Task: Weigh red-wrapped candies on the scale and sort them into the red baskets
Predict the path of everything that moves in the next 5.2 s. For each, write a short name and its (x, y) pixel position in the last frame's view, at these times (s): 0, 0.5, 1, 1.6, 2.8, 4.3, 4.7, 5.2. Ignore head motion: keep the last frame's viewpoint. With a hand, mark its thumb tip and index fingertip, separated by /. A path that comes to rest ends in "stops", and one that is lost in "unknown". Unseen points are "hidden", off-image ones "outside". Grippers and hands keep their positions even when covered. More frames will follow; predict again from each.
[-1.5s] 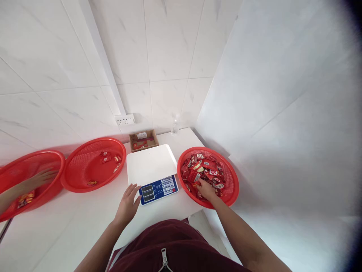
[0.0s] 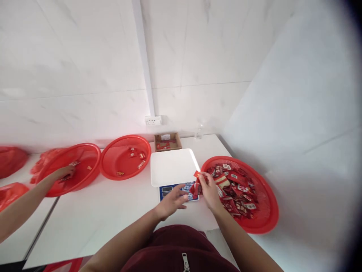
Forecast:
red candy with white round logo: (193, 189) (167, 172) (164, 172) (160, 171) stops
dark red wrapped candy: (197, 189) (171, 170) stops
bright red wrapped candy: (197, 175) (199, 179) (218, 197) (215, 188) (167, 177) stops
left hand: (187, 196)/(186, 188) (172, 174)/(166, 169) (171, 179)/(171, 168) (165, 192)/(167, 188) (157, 197)/(159, 194) (139, 213)/(143, 209) (133, 191)/(132, 181) (118, 187)/(119, 185)
right hand: (201, 176)/(200, 175) (201, 180)/(201, 179) (216, 195)/(216, 194) (216, 192)/(216, 191) (235, 198)/(231, 194) (162, 178)/(159, 169) (169, 173)/(168, 166) (228, 189)/(229, 185)

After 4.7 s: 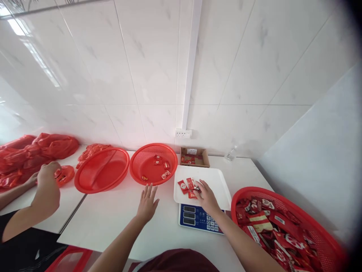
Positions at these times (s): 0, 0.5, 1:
left hand: (156, 199)/(157, 188) (143, 190)/(144, 188) (142, 194)/(141, 188)
right hand: (196, 190)/(195, 182) (272, 234)/(273, 228) (268, 251)/(272, 240)

